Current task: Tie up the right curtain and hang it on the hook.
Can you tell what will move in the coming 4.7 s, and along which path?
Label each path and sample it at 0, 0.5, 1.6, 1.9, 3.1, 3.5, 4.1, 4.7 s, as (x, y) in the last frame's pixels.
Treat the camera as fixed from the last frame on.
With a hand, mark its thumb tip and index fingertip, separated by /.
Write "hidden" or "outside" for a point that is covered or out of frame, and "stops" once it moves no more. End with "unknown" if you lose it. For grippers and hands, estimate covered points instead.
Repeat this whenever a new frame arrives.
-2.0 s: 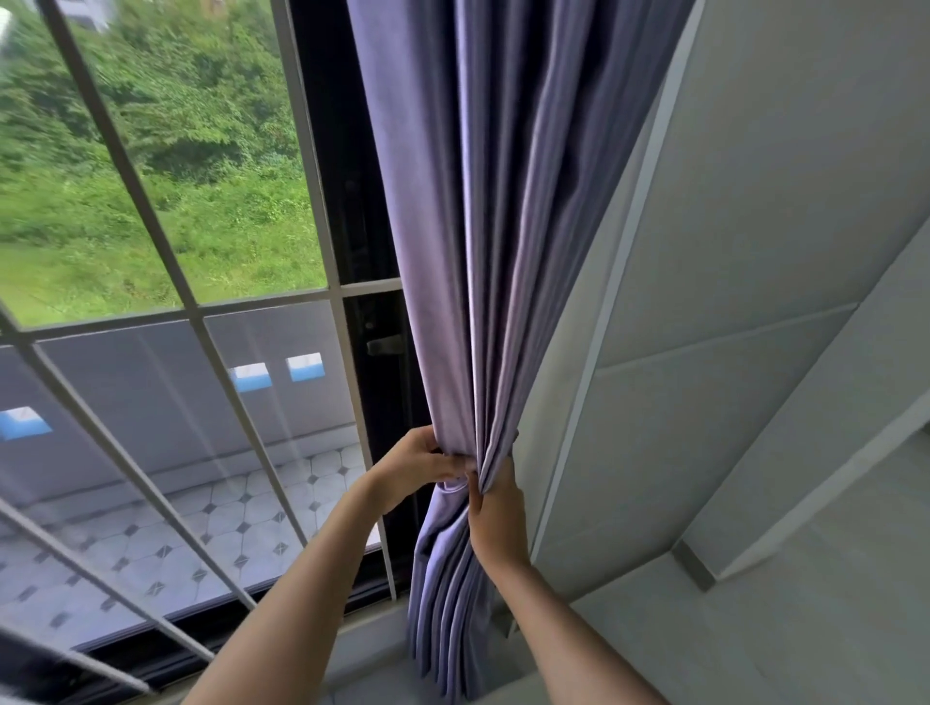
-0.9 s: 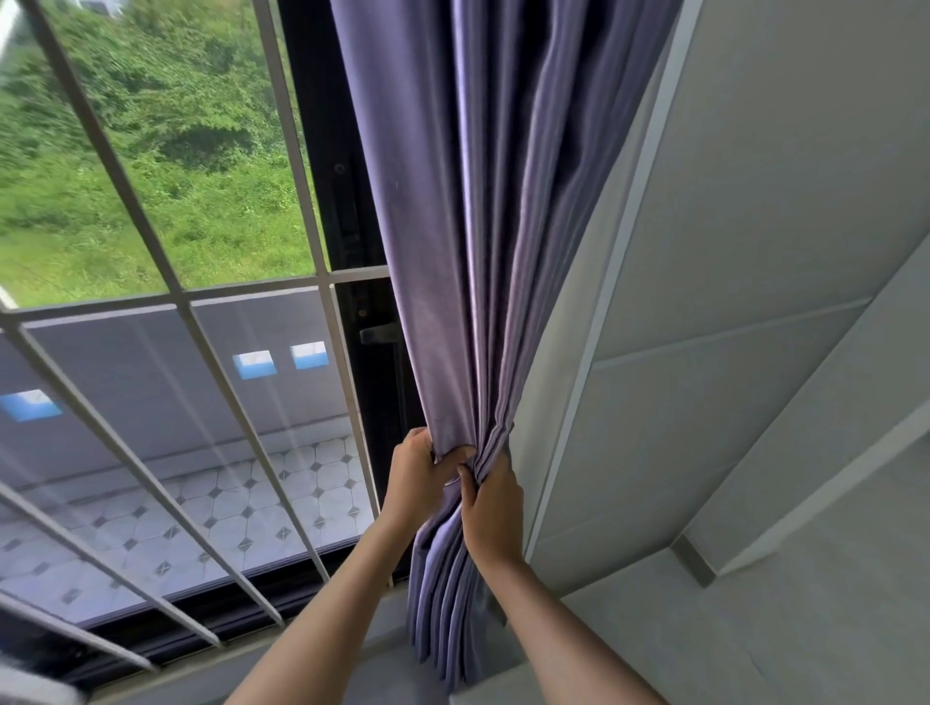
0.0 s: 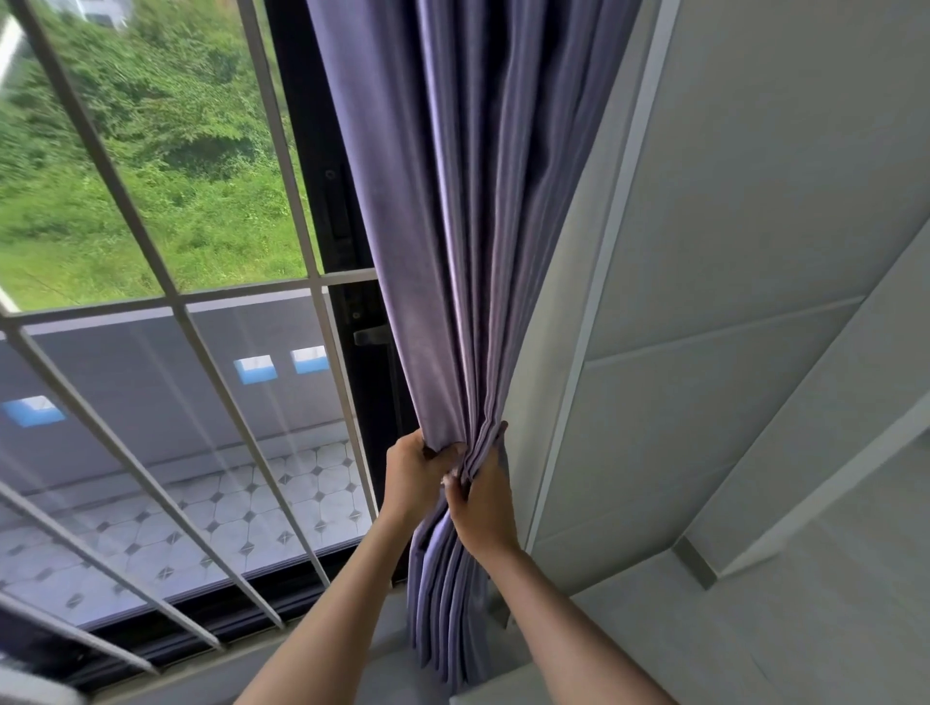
purple fabric tieback: hidden (495, 537) (514, 600) (458, 632) (395, 552) (394, 537) (396, 537) (397, 529)
left hand: (458, 449)/(447, 465) (462, 443)/(454, 453) (460, 449)/(448, 475) (459, 447)/(446, 468) (433, 479)/(439, 468) (440, 476)/(448, 453) (429, 474)/(444, 454) (428, 460)/(439, 449)
right hand: (449, 467)/(478, 428) (496, 467)/(487, 468) (492, 515)/(496, 526) (449, 550)/(454, 542) (451, 536)/(435, 497) (433, 482)/(458, 453) (435, 483)/(445, 472) (439, 467)/(460, 453)

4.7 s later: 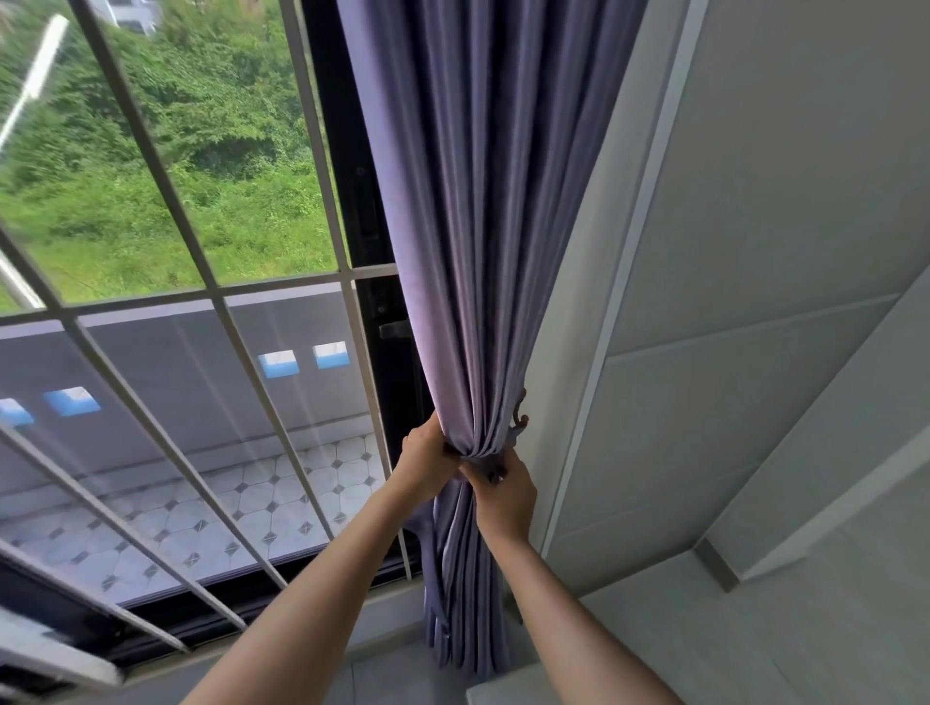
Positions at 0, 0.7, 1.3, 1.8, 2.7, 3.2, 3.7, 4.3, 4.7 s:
purple pleated curtain: (474, 320) (471, 318) (481, 320) (484, 320) (490, 320) stops
purple fabric tieback: (420, 517) (455, 459) (420, 465) (421, 469) (416, 453) (418, 438) (466, 461) (442, 445) (435, 459)
left hand: (451, 452)/(462, 441) (452, 455)/(462, 428) (444, 495)/(455, 464) (460, 473)/(460, 475) (435, 453)/(437, 455) (443, 464)/(432, 416) (460, 449)/(461, 457) (488, 463)/(488, 435) (461, 452)/(471, 464)
right hand: (461, 458)/(481, 446) (473, 456)/(483, 454) (478, 460)/(488, 454) (482, 462)/(491, 454) (483, 464)/(493, 453) (483, 463)/(494, 453) (488, 464)/(498, 454) stops

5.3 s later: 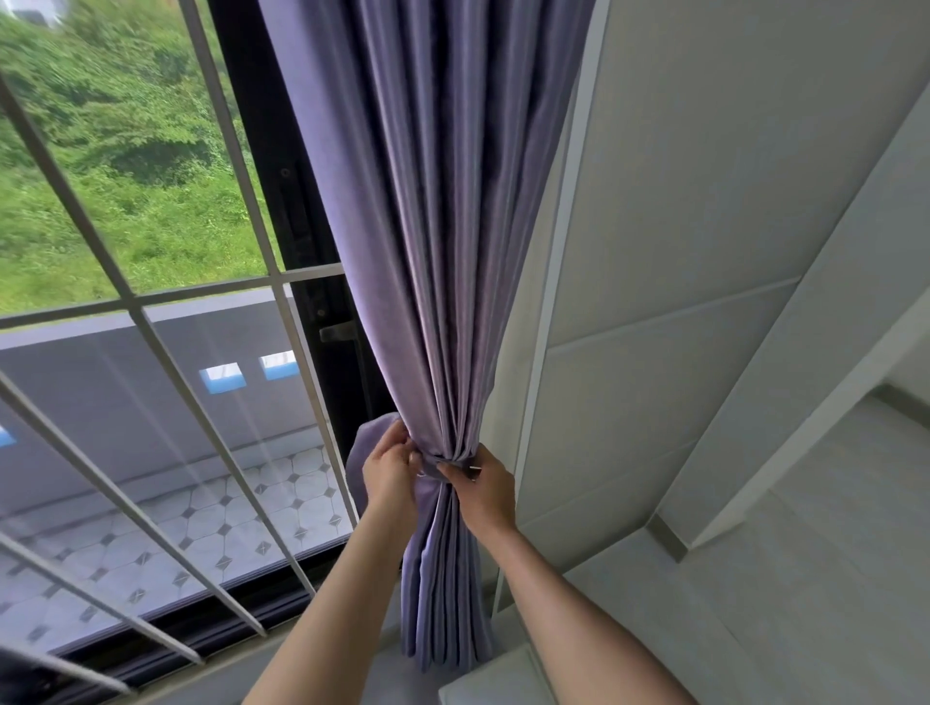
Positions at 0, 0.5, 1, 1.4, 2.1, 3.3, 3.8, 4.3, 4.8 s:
purple pleated curtain: (434, 320) (444, 320) (422, 319) (415, 319) (396, 317) (422, 315) stops
purple fabric tieback: (372, 436) (432, 462) (458, 459) (466, 450) (473, 421) (485, 443) (539, 445) (482, 499) (494, 444)
left hand: (414, 447)/(423, 431) (460, 484)/(454, 443) (460, 457)/(446, 448) (450, 471)/(456, 448) (442, 466)/(445, 443) (450, 473)/(458, 451) (449, 474)/(460, 450) (441, 477)/(452, 459) (448, 472)/(458, 447)
right hand: (443, 460)/(450, 450) (460, 479)/(456, 440) (476, 495)/(449, 471) (484, 421)/(461, 408) (489, 424)/(487, 422) (489, 447)/(468, 433) (524, 498)/(527, 487) (504, 475)/(494, 439) (510, 449)/(507, 455)

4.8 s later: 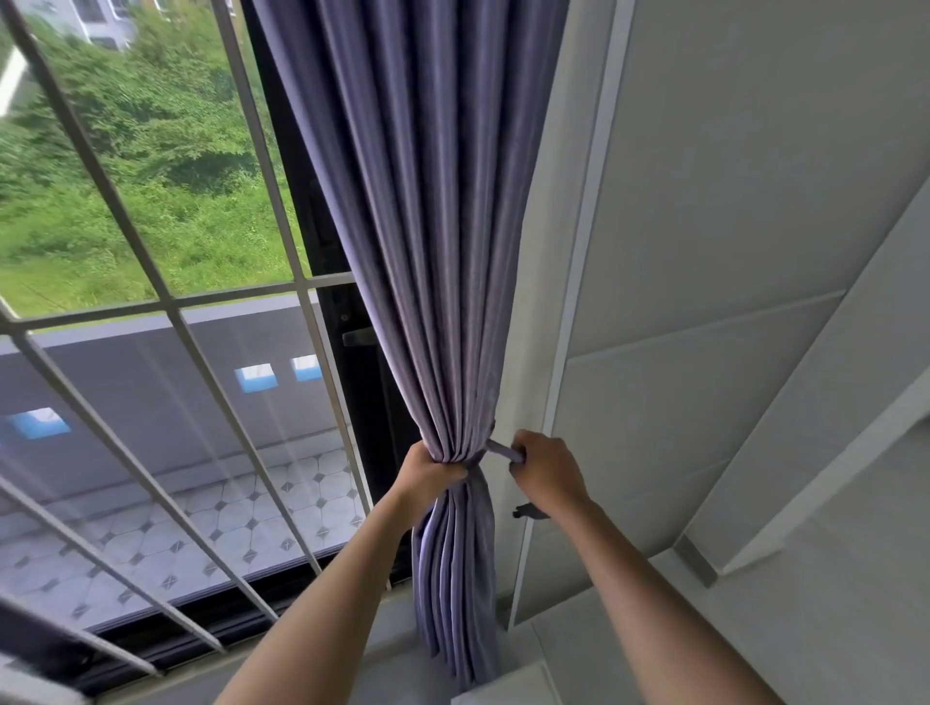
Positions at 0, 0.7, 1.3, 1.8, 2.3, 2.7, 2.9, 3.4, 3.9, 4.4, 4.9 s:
purple pleated curtain: (440, 323) (445, 330) (452, 327) (441, 329) (441, 330) (443, 332) (444, 332) (444, 332) (456, 331) (426, 335) (408, 334)
purple fabric tieback: (506, 452) (469, 482) (469, 501) (451, 497) (453, 495) (452, 496) (452, 499) (451, 492) (467, 491) (459, 475) (468, 475)
left hand: (459, 479)/(470, 453) (467, 486)/(439, 481) (448, 519)/(447, 511) (414, 505)/(426, 496) (410, 506)/(425, 496) (410, 504)/(424, 497) (413, 503)/(426, 496) (409, 476)/(402, 482) (445, 504)/(472, 479) (468, 503)/(464, 482) (468, 503)/(472, 481)
right hand: (522, 458)/(519, 464) (455, 539)/(454, 538) (429, 571)/(437, 559) (435, 512)/(455, 483) (448, 502)/(462, 505) (467, 506)/(471, 503) (465, 502)/(484, 477) (463, 503)/(480, 471) (470, 502)/(490, 470) (461, 500)/(462, 456) (495, 428)/(484, 451)

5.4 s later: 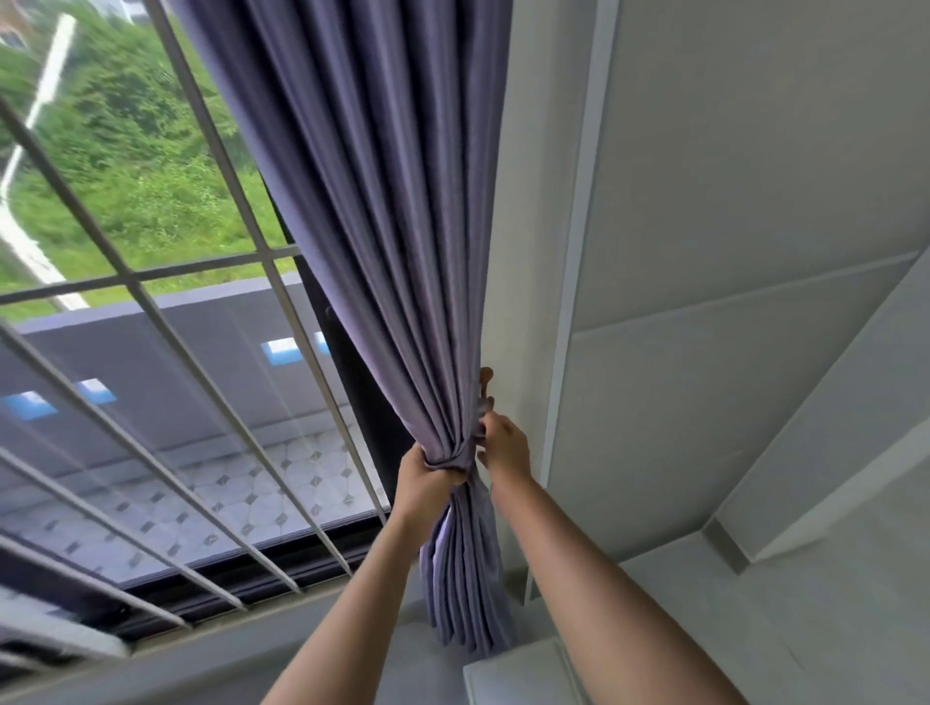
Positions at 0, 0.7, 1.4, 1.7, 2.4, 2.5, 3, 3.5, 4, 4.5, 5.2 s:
purple pleated curtain: (400, 302) (407, 302) (377, 301) (367, 296) (373, 295) (374, 295) (370, 297) (386, 296) (378, 296) (386, 295) (397, 297)
purple fabric tieback: (456, 455) (470, 445) (465, 437) (457, 435) (454, 434) (454, 435) (450, 436) (456, 437) (453, 432) (455, 431) (425, 469)
left hand: (459, 484)/(463, 457) (474, 472)/(466, 442) (447, 440)/(425, 424) (433, 437)/(406, 420) (432, 439)/(406, 419) (432, 439)/(406, 418) (433, 448)/(423, 449) (441, 450)/(423, 458) (437, 442)/(416, 433) (427, 437)/(407, 439) (384, 430)/(360, 420)
right hand: (483, 421)/(472, 431) (503, 408)/(498, 399) (507, 409)/(493, 414) (500, 416)/(489, 428) (495, 398)/(501, 389) (495, 399)/(496, 388) (481, 411)/(485, 391) (487, 399)/(477, 391) (501, 409)/(506, 399) (447, 451)/(446, 450) (432, 406)/(440, 393)

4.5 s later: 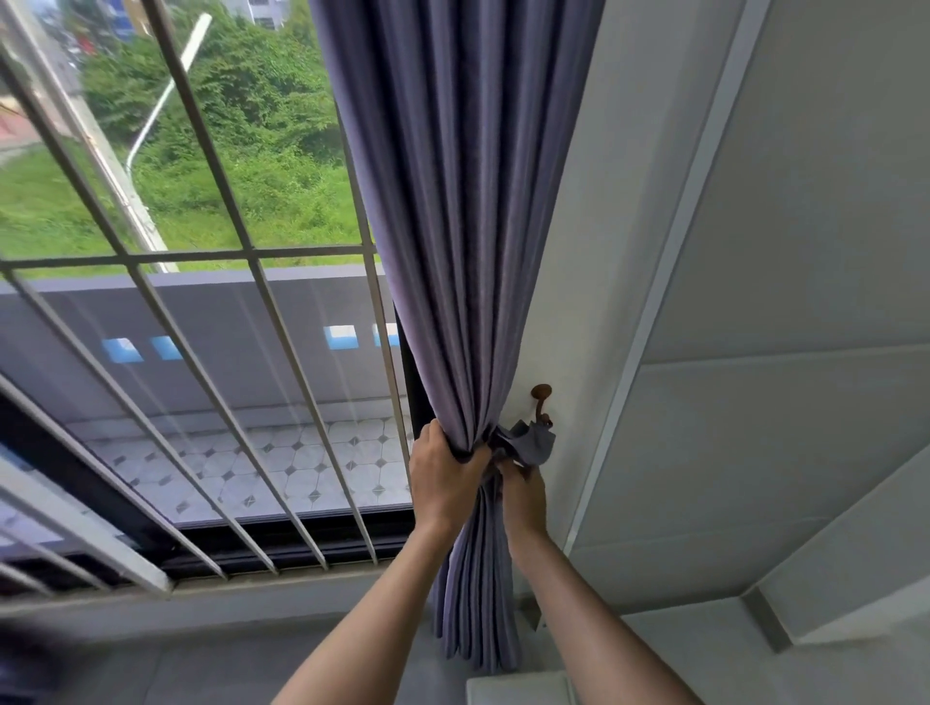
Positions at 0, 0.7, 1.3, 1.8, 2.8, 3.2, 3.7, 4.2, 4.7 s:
purple pleated curtain: (462, 299) (477, 304) (464, 306) (475, 304) (487, 308) (496, 311) (494, 318) (477, 318) (478, 313)
purple fabric tieback: (509, 442) (478, 473) stops
left hand: (482, 442)/(462, 441) (446, 428)/(425, 415) (413, 409)/(403, 407) (461, 415)/(449, 409) (462, 444)/(449, 439) (451, 503)/(457, 490) (468, 512)/(470, 506) (468, 519)/(457, 465) (485, 508)/(472, 456)
right hand: (496, 459)/(494, 459) (493, 414)/(503, 402) (505, 426)/(511, 437) (483, 414)/(488, 411) (491, 454)/(501, 445) (500, 506)/(520, 482) (498, 511)/(498, 523) (497, 507)/(504, 488) (491, 509)/(489, 516)

